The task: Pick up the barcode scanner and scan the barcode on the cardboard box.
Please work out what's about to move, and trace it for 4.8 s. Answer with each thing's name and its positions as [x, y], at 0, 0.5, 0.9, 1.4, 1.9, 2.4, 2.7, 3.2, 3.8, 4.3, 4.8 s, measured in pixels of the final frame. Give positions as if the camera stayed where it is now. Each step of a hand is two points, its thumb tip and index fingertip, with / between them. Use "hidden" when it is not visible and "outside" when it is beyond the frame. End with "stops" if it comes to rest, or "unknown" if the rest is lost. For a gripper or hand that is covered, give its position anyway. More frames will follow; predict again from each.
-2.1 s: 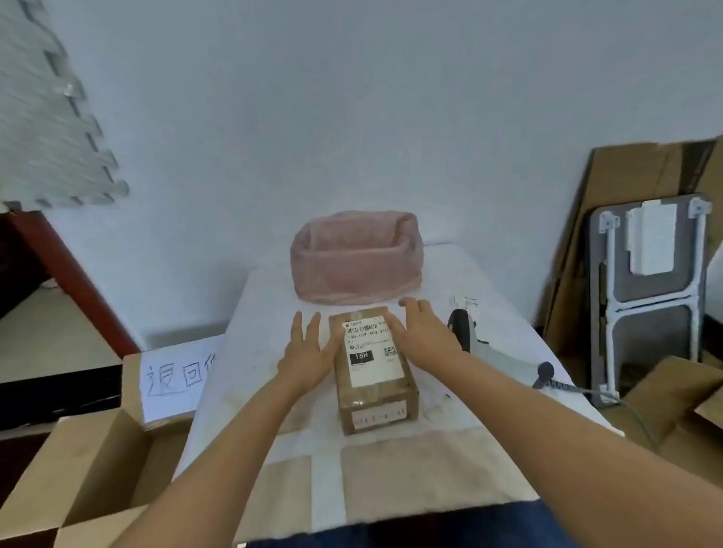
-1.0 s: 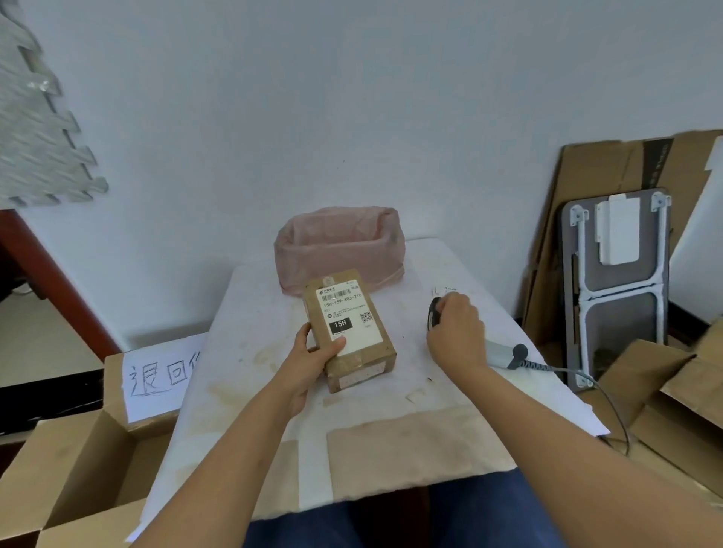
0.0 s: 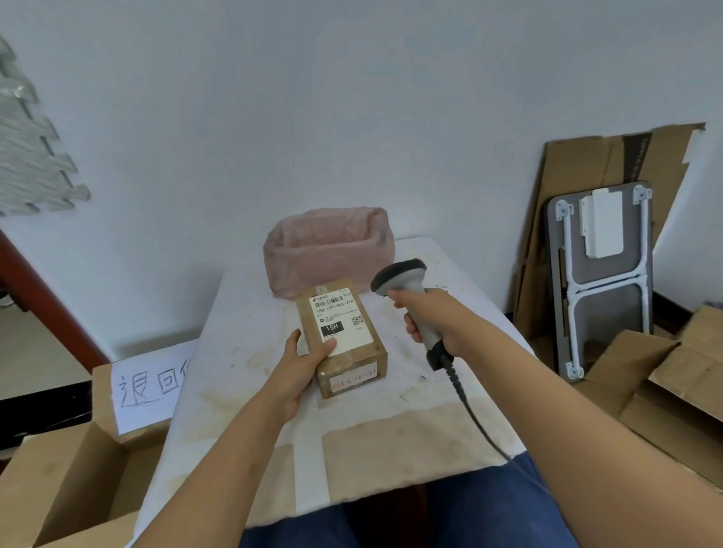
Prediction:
small cardboard box with shipping label: [341, 337] [346, 310] stops
grey and black barcode scanner: [416, 305] [393, 321] [394, 339] [396, 340] [394, 344] [391, 345] [389, 344] [391, 343] [416, 312] [440, 329] [443, 337]
left hand: [337, 341]/[302, 327] [344, 339]/[309, 295] [354, 333]/[297, 298] [364, 333]/[315, 301] [364, 334]/[315, 300] [364, 338]/[315, 302] [364, 338]/[315, 300] [365, 338]/[316, 300] [362, 340]/[316, 303] [366, 329]/[320, 301] [362, 329]/[324, 309]
right hand: [389, 293]/[396, 307] [363, 311]/[369, 318] [374, 340]/[377, 348] [373, 345]/[381, 350] [373, 348]/[379, 362] [371, 352]/[376, 359] [367, 350]/[379, 359] [367, 350]/[378, 355] [393, 321]/[405, 322] [437, 343]/[436, 326] [435, 350]/[437, 329]

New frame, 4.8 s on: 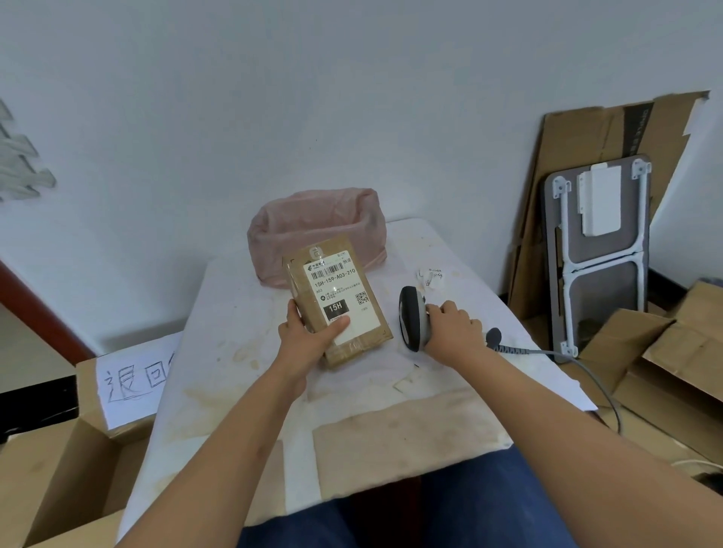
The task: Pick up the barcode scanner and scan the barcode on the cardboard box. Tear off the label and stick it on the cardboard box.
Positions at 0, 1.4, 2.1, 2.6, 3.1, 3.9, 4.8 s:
small cardboard box with shipping label: [338, 301] [342, 343] stops
small white handwritten label: hidden [427, 280] [417, 257] [347, 279] [338, 291] [339, 291] [449, 271]
left hand: [352, 319]/[312, 298] [337, 272]/[316, 245] [340, 270]/[329, 243] [337, 276]/[339, 269] [329, 293]/[333, 297] [325, 290]/[331, 292] [411, 273]/[417, 264]
right hand: [428, 338]/[430, 315] [437, 282]/[424, 277] [421, 252]/[415, 252] [354, 273]/[352, 269] [341, 288]/[340, 278] [346, 294]/[347, 284] [456, 273]/[454, 274]

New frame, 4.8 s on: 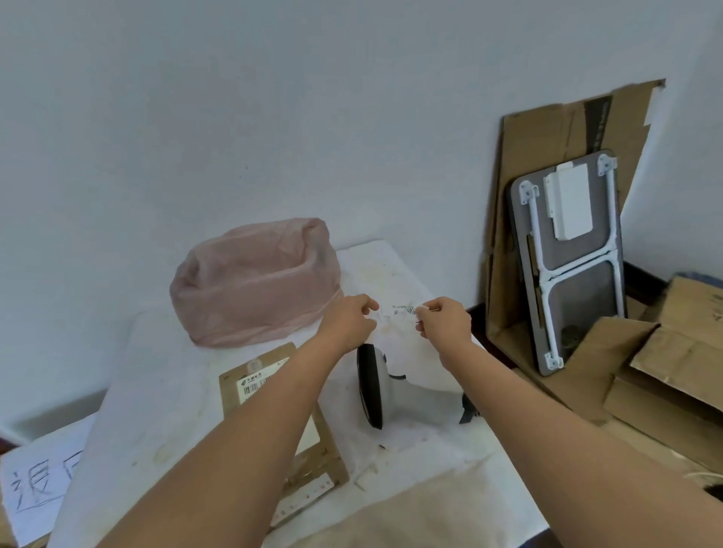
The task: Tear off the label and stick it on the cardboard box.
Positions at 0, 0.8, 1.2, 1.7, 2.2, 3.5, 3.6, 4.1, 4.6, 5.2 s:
small white handwritten label: [413, 310] [403, 321] [406, 326] [402, 305] [318, 285] [283, 323] [279, 335] [269, 376] [262, 383] [263, 383]
left hand: [369, 320]/[376, 305] [399, 332]/[399, 314] [405, 331]/[403, 316] [396, 304]/[396, 300] [305, 279]/[312, 282] [256, 312]/[259, 309] [255, 328]/[254, 329] [257, 378]/[257, 380] [241, 378]/[249, 382] [244, 384]/[246, 382]
right hand: [422, 312]/[420, 312] [419, 323]/[414, 321] [416, 328]/[413, 318] [407, 307]/[409, 303] [317, 280]/[322, 278] [280, 315]/[284, 311] [274, 331]/[279, 327] [268, 374]/[265, 365] [275, 375]/[275, 365] [278, 375]/[283, 369]

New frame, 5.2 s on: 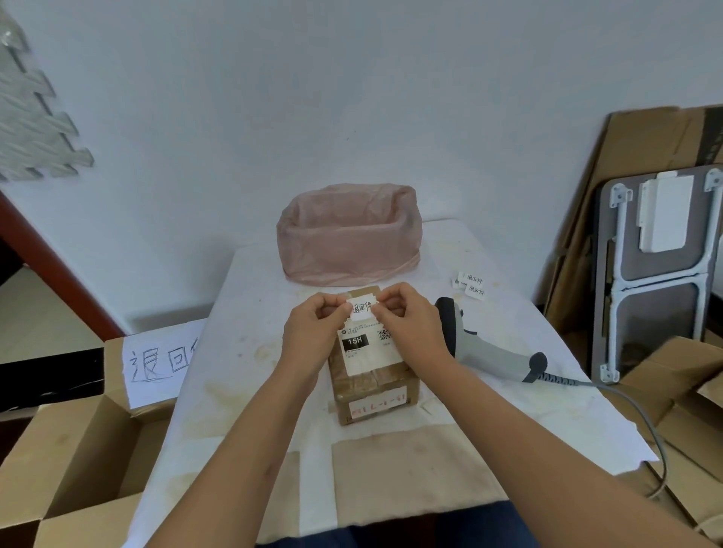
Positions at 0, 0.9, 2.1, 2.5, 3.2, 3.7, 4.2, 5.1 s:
small white handwritten label: [361, 306] [364, 324] stops
left hand: [346, 304]/[348, 302] [352, 316]/[357, 308] [352, 319]/[355, 305] [351, 324]/[358, 309] [351, 328]/[352, 321] [351, 328]/[352, 321] [368, 325]/[353, 320] [346, 344]/[338, 331]
right hand: [375, 302]/[379, 299] [378, 320]/[369, 320] [379, 323]/[371, 315] [376, 322]/[371, 315] [377, 319]/[366, 316] [393, 316]/[368, 320] [404, 323]/[380, 322] [405, 329]/[400, 323]

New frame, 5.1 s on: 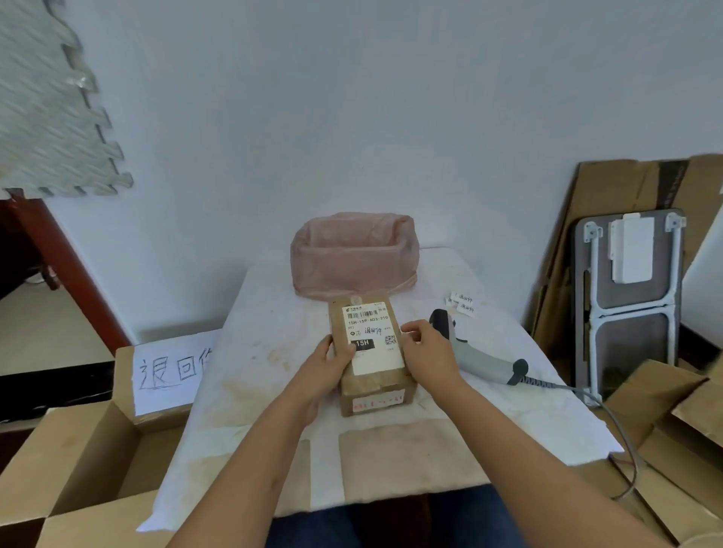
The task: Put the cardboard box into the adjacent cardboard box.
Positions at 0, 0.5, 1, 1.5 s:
small cardboard box with shipping label: [372, 354] [308, 305] [111, 369] [147, 442]
small white handwritten label: [372, 330] [316, 294] [115, 352] [154, 419]
left hand: [355, 344]/[346, 336] [297, 331]/[268, 293] [101, 383]/[81, 373] [133, 443]/[130, 451]
right hand: [406, 333]/[401, 328] [356, 303]/[351, 301] [219, 333]/[210, 330] [156, 369]/[146, 366]

